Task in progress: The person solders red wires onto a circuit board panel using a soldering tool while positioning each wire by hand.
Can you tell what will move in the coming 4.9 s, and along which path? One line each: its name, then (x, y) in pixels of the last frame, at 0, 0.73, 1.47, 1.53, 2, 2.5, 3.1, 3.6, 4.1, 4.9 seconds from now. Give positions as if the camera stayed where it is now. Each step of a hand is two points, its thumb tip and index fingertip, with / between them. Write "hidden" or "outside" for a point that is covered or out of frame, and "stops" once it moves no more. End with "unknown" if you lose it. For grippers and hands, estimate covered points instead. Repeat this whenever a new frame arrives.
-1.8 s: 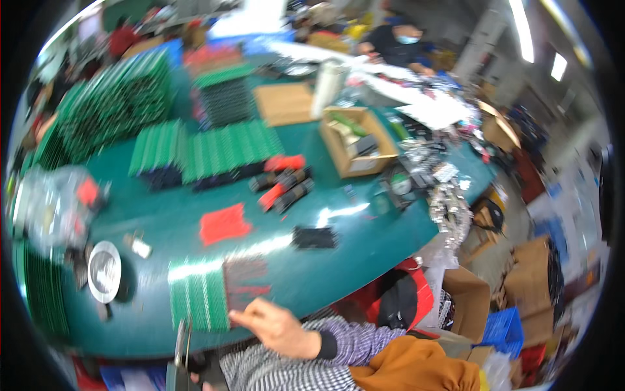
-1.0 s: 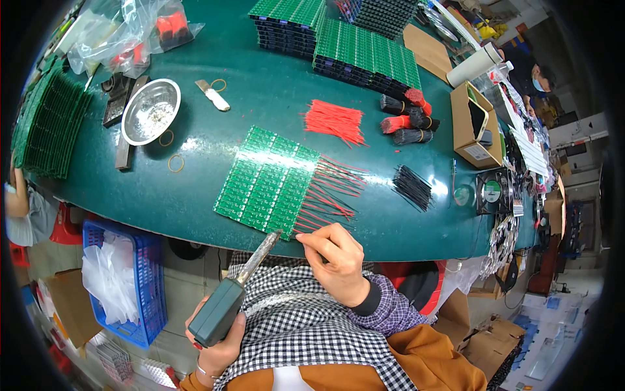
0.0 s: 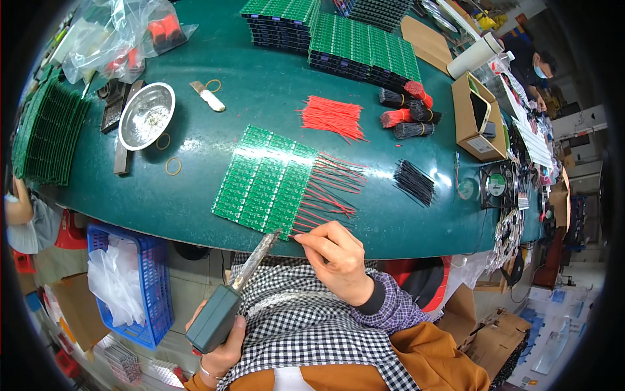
dark green soldering gun: (224, 302) (225, 304) (231, 301) (230, 301) (226, 305) (228, 305) (216, 300) (106, 176) (122, 215) (138, 176)
left hand: (240, 325)/(231, 314) (239, 324)/(227, 311) (245, 324)/(234, 312) (244, 324)/(234, 313) (240, 325)/(230, 314) (242, 325)/(233, 315) (237, 321)/(229, 313) (122, 201)/(112, 196) (149, 231)/(134, 216) (164, 243)/(144, 218)

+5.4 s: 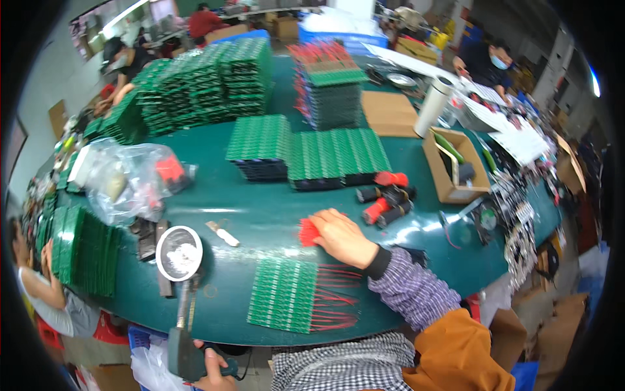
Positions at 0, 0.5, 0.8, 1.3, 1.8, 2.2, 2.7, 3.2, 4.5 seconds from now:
dark green soldering gun: (183, 340) (215, 337) (217, 333) (219, 332) (204, 318) (208, 311) (213, 341) (226, 330) (268, 321)
small bunch of red wires: hidden hidden hidden hidden hidden (317, 224) (327, 249) (317, 263) (307, 269)
left hand: (210, 348)/(193, 339) (231, 349)/(211, 339) (233, 345)/(217, 337) (238, 341)/(230, 336) (226, 340)/(214, 328) (226, 342)/(220, 331) (229, 349)/(213, 338) (246, 351)/(226, 329) (277, 336)/(268, 327)
right hand: (317, 239)/(313, 220) (327, 226)/(320, 223) (328, 226)/(322, 223) (328, 226)/(326, 225) (322, 229)/(319, 228) (324, 227)/(323, 225) (342, 260)/(342, 256) (333, 265)/(322, 261) (320, 278)/(311, 266)

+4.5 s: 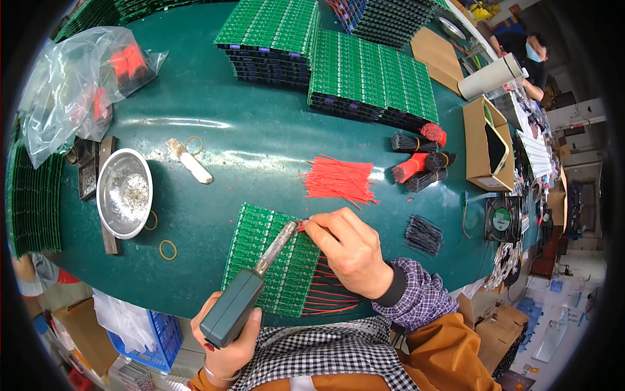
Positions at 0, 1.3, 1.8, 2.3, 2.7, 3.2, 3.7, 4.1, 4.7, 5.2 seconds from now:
dark green soldering gun: (242, 291) (233, 300) (239, 297) (230, 303) (227, 304) (234, 304) (235, 304) (228, 308) stops
small bunch of red wires: (304, 226) (302, 232) (300, 233) (300, 233) (300, 237) (298, 241) (298, 240) (298, 238) (300, 249) (300, 252)
left hand: (255, 314)/(242, 300) (249, 321)/(233, 305) (252, 319)/(239, 305) (247, 324)/(234, 311) (245, 324)/(228, 308) (249, 324)/(234, 311) (250, 325)/(235, 311) (246, 329)/(230, 314) stops
right hand: (319, 241)/(310, 225) (318, 245)/(310, 231) (317, 246)/(309, 231) (316, 245)/(309, 230) (318, 248)/(310, 234) (313, 251)/(307, 238) (314, 251)/(307, 237) (312, 252)/(308, 237) (317, 258)/(310, 245) (318, 259)/(310, 248)

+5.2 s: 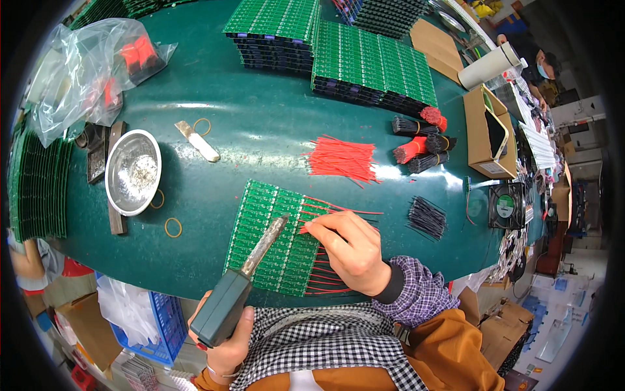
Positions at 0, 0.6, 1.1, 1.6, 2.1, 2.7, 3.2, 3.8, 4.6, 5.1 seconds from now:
dark green soldering gun: (231, 290) (239, 288) (233, 293) (230, 294) (234, 294) (234, 298) (228, 300) (235, 300) (230, 304) (231, 305)
small bunch of red wires: (304, 230) (303, 228) (303, 228) (298, 232) (297, 232) (297, 233) (298, 234) (296, 235) (297, 236) (295, 241)
left hand: (248, 310)/(231, 295) (253, 310)/(239, 295) (249, 313)/(235, 302) (247, 313)/(232, 299) (249, 315)/(236, 301) (249, 317)/(236, 307) (245, 320)/(230, 306) (248, 321)/(235, 309) (247, 322)/(230, 307) (246, 325)/(232, 312)

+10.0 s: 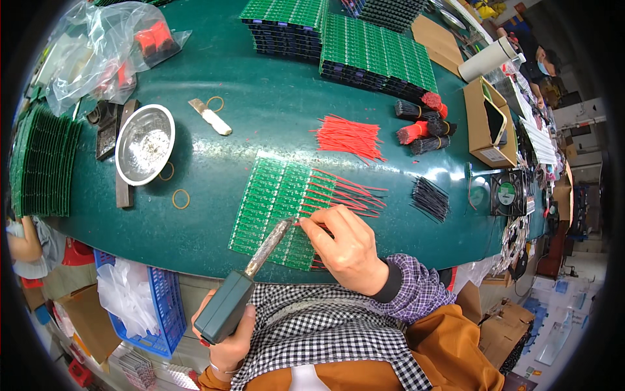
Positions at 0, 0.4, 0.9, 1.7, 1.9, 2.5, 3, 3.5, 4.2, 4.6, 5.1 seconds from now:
dark green soldering gun: (233, 290) (229, 293) (227, 294) (234, 295) (235, 296) (239, 293) (224, 299) (228, 297) (236, 297) stops

